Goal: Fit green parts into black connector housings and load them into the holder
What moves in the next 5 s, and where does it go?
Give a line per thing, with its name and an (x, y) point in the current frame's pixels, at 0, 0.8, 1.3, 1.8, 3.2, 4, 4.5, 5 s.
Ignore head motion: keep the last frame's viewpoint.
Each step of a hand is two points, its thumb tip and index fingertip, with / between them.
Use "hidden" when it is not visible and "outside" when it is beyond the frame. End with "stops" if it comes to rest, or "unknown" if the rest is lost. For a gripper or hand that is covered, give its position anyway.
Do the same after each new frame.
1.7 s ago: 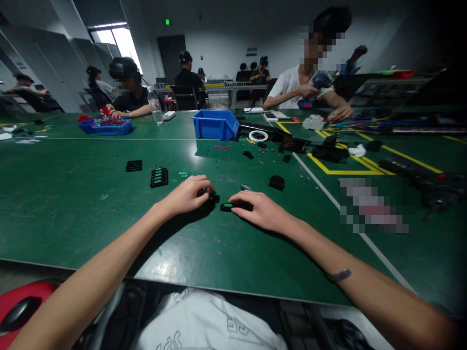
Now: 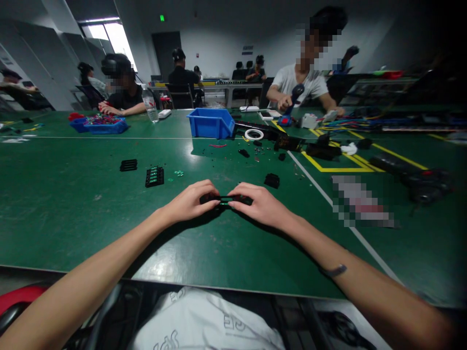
black connector housing with green insert: (225, 204) (224, 205) (224, 204) (224, 205) (112, 168) (154, 186) stops
black slotted housing cover: (224, 199) (224, 204) (224, 203) (224, 204) (112, 167) (154, 185) stops
left hand: (220, 203)/(220, 200) (219, 208)/(219, 206) (220, 204)/(221, 200) (220, 208)/(219, 206) (118, 171)/(119, 168) (154, 189)/(160, 185) stops

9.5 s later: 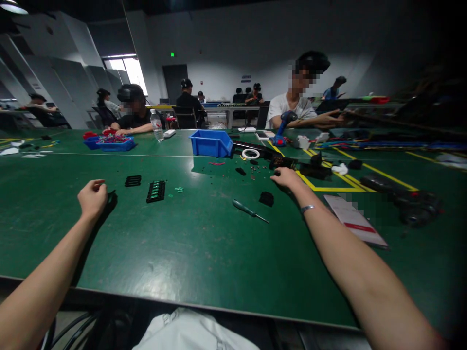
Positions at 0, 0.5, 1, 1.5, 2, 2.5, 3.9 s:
black connector housing: hidden hidden hidden hidden (262, 198) (247, 190) (216, 209)
right hand: (273, 176)/(274, 171) (270, 181)/(268, 181) (267, 184)/(264, 184) (273, 180)/(270, 180) (265, 205)/(269, 203) (252, 192)/(253, 194) (219, 209)/(219, 207)

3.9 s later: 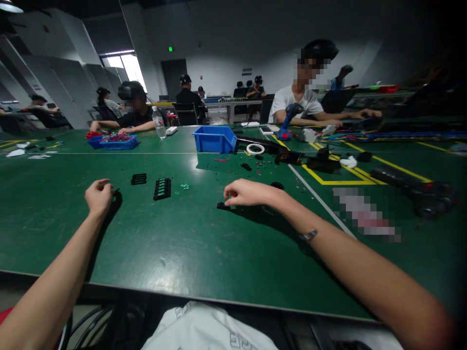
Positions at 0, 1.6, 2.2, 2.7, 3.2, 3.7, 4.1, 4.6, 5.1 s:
small green insert: hidden hidden hidden hidden (185, 189) hidden hidden hidden (217, 198)
right hand: (227, 205)/(226, 203) (225, 211)/(222, 207) (224, 211)/(221, 201) (229, 214)/(225, 201) (230, 215)/(225, 204) (230, 214)/(225, 202) (230, 214)/(225, 205) (230, 216)/(223, 207) (226, 218)/(224, 212)

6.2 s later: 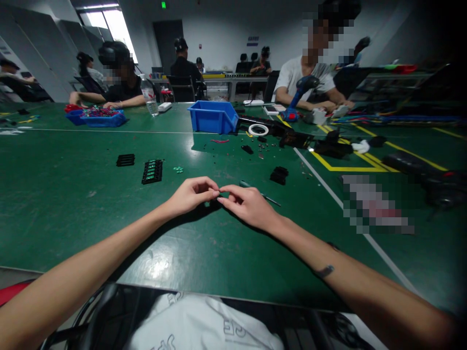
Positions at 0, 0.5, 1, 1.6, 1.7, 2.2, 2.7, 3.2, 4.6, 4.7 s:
small green insert: (219, 192) (219, 194) (220, 195) (220, 194) (221, 194) (225, 188) (221, 200) stops
left hand: (220, 194)/(218, 193) (219, 190)/(219, 191) (218, 192)/(217, 198) (218, 192)/(216, 199) (218, 193)/(217, 199) (212, 194)/(214, 192) (216, 208)/(216, 204) stops
right hand: (220, 201)/(218, 196) (222, 200)/(224, 202) (225, 197)/(224, 199) (223, 201)/(221, 194) (223, 201)/(221, 195) (229, 194)/(227, 190) (225, 204)/(223, 200) (224, 206)/(222, 203) (223, 207)/(220, 201) (224, 208)/(220, 199)

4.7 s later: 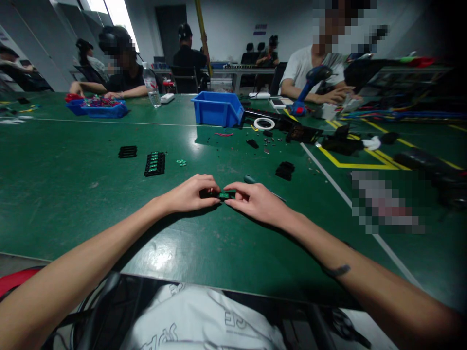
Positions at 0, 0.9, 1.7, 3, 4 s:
left hand: (220, 202)/(221, 196) (212, 196)/(220, 199) (212, 194)/(221, 199) (212, 194)/(221, 199) (201, 177)/(208, 179)

